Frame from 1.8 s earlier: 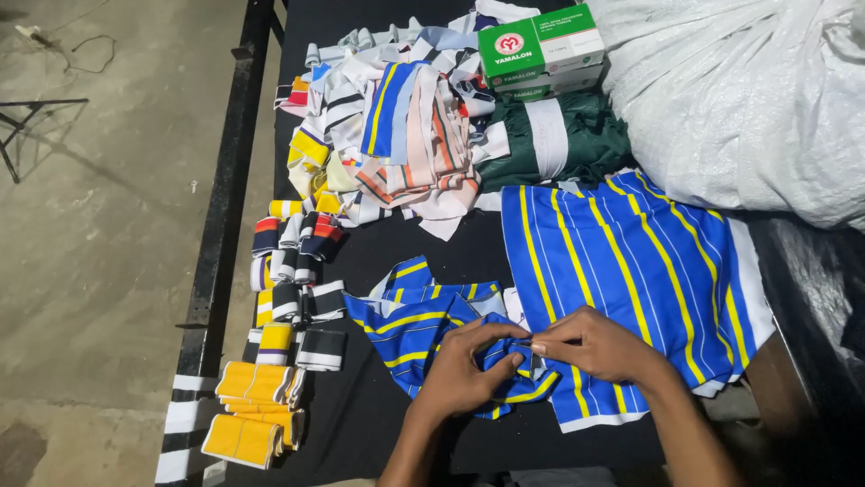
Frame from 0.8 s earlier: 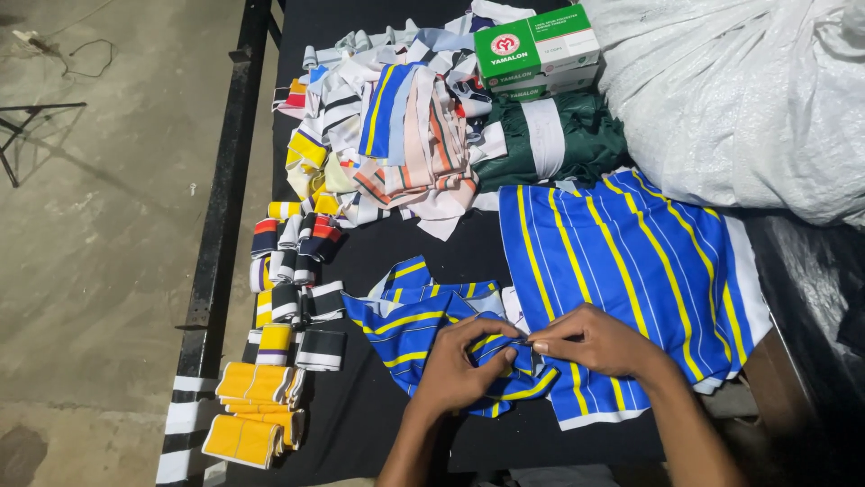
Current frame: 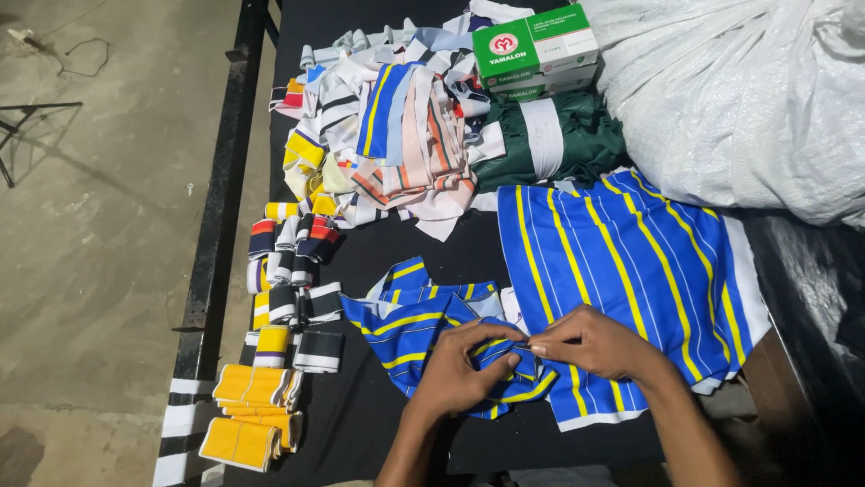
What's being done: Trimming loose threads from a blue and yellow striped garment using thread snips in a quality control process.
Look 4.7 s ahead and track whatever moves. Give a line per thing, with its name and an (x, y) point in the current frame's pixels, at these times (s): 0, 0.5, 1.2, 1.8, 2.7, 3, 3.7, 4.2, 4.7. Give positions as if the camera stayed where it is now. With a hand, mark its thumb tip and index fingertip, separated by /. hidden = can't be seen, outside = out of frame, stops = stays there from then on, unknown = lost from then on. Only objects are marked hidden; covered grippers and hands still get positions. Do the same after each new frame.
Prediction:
red and black thread snips: (542, 341) (544, 341) (544, 343) (545, 343) (545, 343) (545, 343) (550, 344) (555, 324) (566, 319)
left hand: (520, 356)/(524, 340) (519, 355)/(523, 339) (521, 356)/(527, 340) (520, 357)/(527, 339) (521, 358)/(527, 337) (522, 359)/(529, 338) (521, 359)/(527, 330) (526, 367)/(522, 294) (501, 345)/(489, 342)
right hand: (533, 350)/(541, 372) (533, 350)/(526, 364) (533, 353)/(523, 363) (533, 354)/(521, 362) (532, 354)/(533, 369) (532, 357)/(521, 358) (542, 353)/(523, 345) (522, 345)/(522, 338) (534, 336)/(538, 334)

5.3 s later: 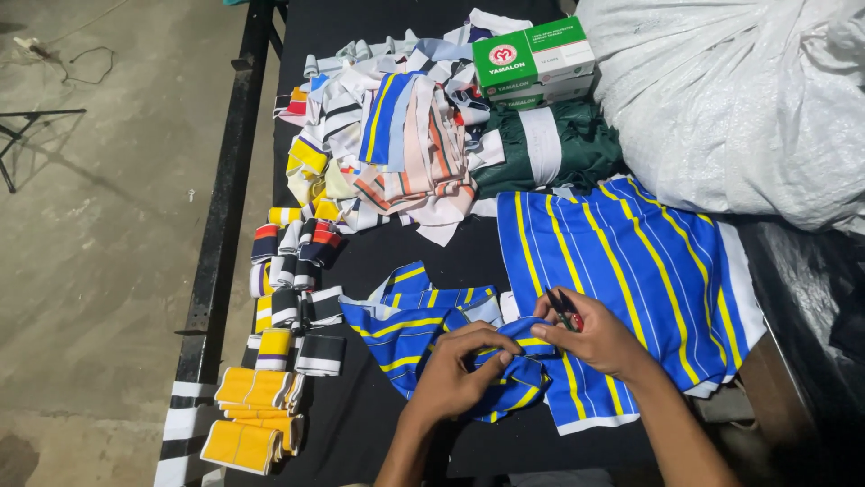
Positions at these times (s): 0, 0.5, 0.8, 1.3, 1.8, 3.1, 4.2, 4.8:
red and black thread snips: (565, 313) (565, 313) (564, 308) (554, 343) (550, 344) (543, 344) stops
right hand: (533, 328)/(539, 322) (533, 326)/(537, 319) (533, 322)/(530, 306) (544, 355)/(530, 350) (535, 354)/(525, 348) (531, 355)/(521, 353) (525, 353)/(534, 370) (531, 356)/(519, 354)

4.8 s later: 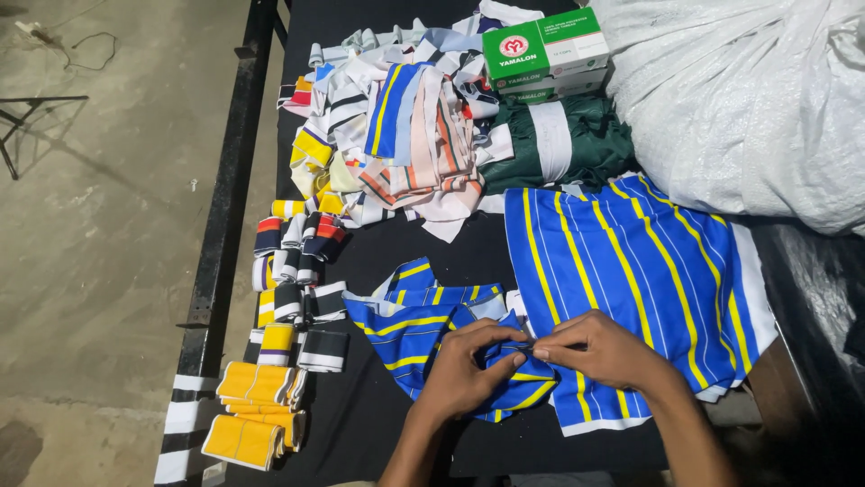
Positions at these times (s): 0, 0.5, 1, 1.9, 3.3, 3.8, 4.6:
right hand: (537, 357)/(524, 354) (529, 351)/(534, 364) (531, 354)/(521, 355) (530, 355)/(536, 369) (528, 354)/(518, 355) (528, 353)/(519, 356) (553, 351)/(533, 345)

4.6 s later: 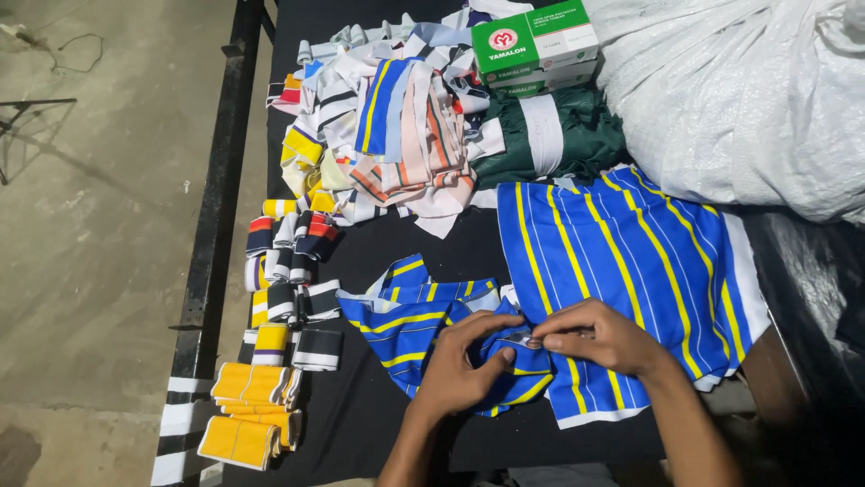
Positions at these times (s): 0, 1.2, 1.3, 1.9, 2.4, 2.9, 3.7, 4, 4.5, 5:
red and black thread snips: (551, 338) (567, 326) (571, 324) (567, 311) (577, 302) (550, 337) (546, 339) stops
left hand: (514, 348)/(522, 319) (501, 336)/(486, 337) (502, 332)/(486, 329) (490, 356)/(511, 347) (514, 354)/(509, 346) (513, 350)/(510, 332) (513, 346)/(509, 329) stops
right hand: (546, 344)/(527, 339) (545, 352)/(534, 333) (548, 345)/(539, 328) (541, 331)/(535, 297) (550, 312)/(544, 304) (539, 349)/(516, 336) (533, 348)/(520, 340) (531, 345)/(520, 344) stops

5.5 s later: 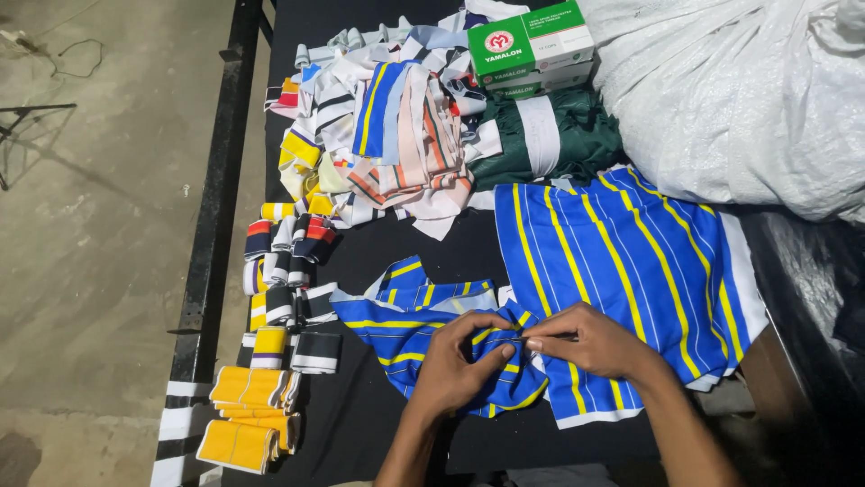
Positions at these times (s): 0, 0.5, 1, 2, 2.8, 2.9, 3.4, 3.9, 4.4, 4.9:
right hand: (528, 344)/(514, 343) (528, 347)/(514, 344) (529, 347)/(516, 341) (527, 351)/(513, 349) (523, 354)/(521, 364) (525, 352)/(525, 368) (523, 355)/(523, 365) (523, 352)/(534, 371) (525, 352)/(525, 364) (523, 352)/(532, 369)

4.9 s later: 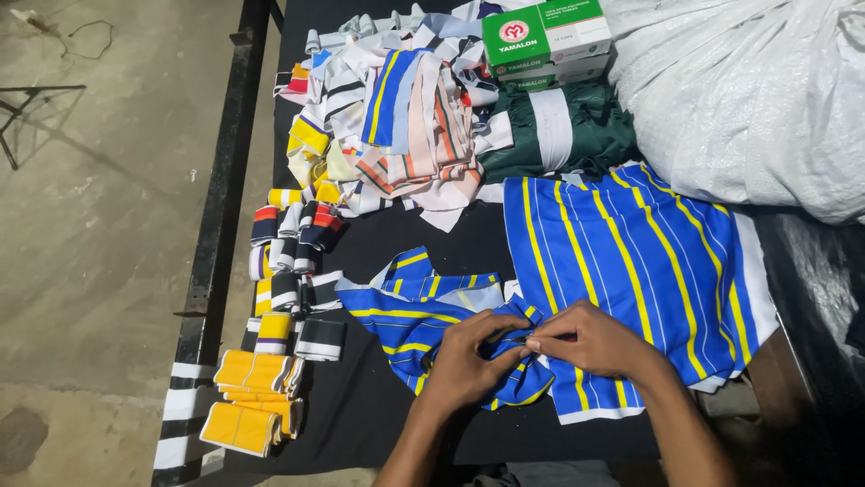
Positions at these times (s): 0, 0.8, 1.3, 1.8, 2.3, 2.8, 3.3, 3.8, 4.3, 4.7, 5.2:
red and black thread snips: (545, 337) (568, 317) (570, 330) (575, 312) (570, 303) (554, 327) (552, 333) stops
left hand: (531, 351)/(529, 324) (512, 342)/(524, 337) (503, 345)/(492, 331) (498, 334)/(482, 324) (517, 349)/(515, 326) (511, 339)/(513, 327) (513, 341)/(514, 319) (520, 346)/(521, 323) stops
right hand: (528, 347)/(536, 364) (534, 345)/(515, 309) (546, 352)/(535, 343) (550, 326)/(536, 315) (544, 311)/(535, 309) (544, 327)/(526, 326) (537, 341)/(525, 332) (533, 342)/(520, 335) (534, 342)/(523, 335) (533, 346)/(522, 334) (530, 347)/(517, 339)

